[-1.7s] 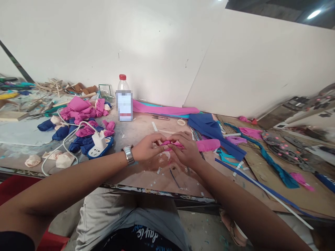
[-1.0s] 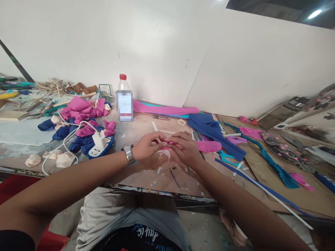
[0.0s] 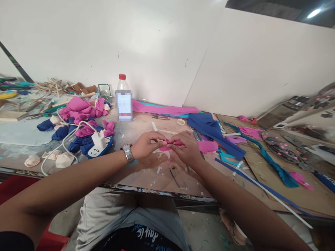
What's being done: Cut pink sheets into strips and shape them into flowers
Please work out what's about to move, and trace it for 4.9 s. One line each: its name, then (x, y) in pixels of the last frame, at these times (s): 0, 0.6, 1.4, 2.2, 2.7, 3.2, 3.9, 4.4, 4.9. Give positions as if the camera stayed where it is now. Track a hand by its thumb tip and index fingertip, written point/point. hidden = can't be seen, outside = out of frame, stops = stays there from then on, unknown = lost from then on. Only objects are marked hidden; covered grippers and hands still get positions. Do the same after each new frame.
right hand: (167, 144)/(171, 144) (168, 142)/(171, 144) (171, 141)/(172, 138) (169, 142)/(171, 141) (167, 143)/(169, 142) (167, 144)/(168, 141) (167, 145)/(168, 143) (169, 143)/(169, 141) (168, 143)/(167, 139)

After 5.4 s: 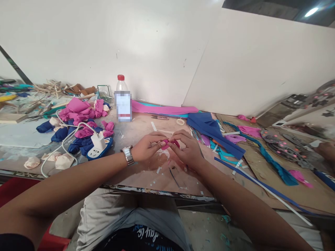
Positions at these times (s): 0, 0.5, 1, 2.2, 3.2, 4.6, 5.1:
pink crepe paper strip: (172, 144) (171, 143) (167, 142) (166, 142) (167, 141) (166, 141) (165, 142)
left hand: (167, 143)/(172, 143) (168, 146)/(175, 142) (166, 143)/(168, 134) (165, 141)/(166, 138) (166, 140)/(171, 137) (167, 142)/(167, 139) (165, 140)/(166, 137)

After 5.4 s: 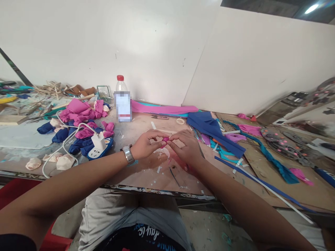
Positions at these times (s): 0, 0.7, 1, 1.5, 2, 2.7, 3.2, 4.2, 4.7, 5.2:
pink crepe paper strip: (166, 142) (169, 147) (169, 149) (168, 148) (168, 148) (168, 148) stops

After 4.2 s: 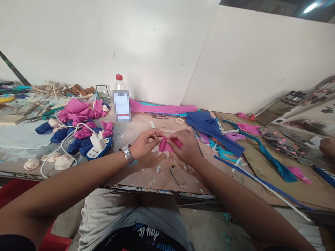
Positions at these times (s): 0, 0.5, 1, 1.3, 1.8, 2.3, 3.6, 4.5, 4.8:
left hand: (164, 138)/(165, 138) (165, 139)/(165, 138) (165, 142)/(165, 139) (165, 140)/(164, 138) (165, 141)/(166, 131) (165, 141)/(168, 134) (165, 139)/(164, 133) (166, 145)/(165, 135) (166, 144)/(165, 135)

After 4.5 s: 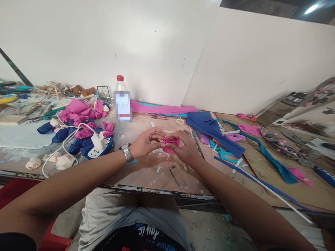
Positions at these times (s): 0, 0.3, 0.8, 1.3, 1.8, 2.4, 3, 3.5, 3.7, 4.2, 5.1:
left hand: (167, 145)/(165, 136) (167, 144)/(165, 135) (166, 144)/(167, 134) (166, 143)/(170, 131) (166, 140)/(164, 133) (167, 143)/(168, 136) (166, 141)/(167, 136) (166, 140)/(166, 134) (167, 142)/(167, 135) (166, 140)/(166, 133) (168, 145)/(170, 134)

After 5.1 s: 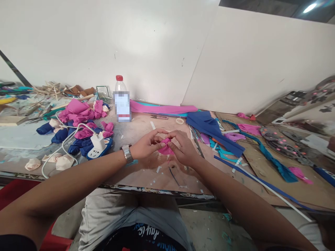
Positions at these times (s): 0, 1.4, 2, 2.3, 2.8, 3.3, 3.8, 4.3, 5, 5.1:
pink crepe paper strip: (166, 146) (165, 137) (167, 139) (167, 138) (166, 141) (162, 144) (162, 146) (163, 147) stops
left hand: (167, 144)/(169, 134) (161, 131)/(157, 139) (164, 134)/(158, 141) (163, 134)/(159, 140) (164, 137)/(160, 136) (165, 138)/(165, 134) (165, 140)/(166, 139) (166, 141)/(165, 141) (166, 140)/(162, 134) (166, 141)/(162, 133)
right hand: (168, 142)/(166, 140) (171, 138)/(171, 135) (172, 137)/(172, 134) (172, 136)/(172, 133) (169, 138)/(168, 136) (165, 143)/(166, 137) (168, 142)/(169, 140) stops

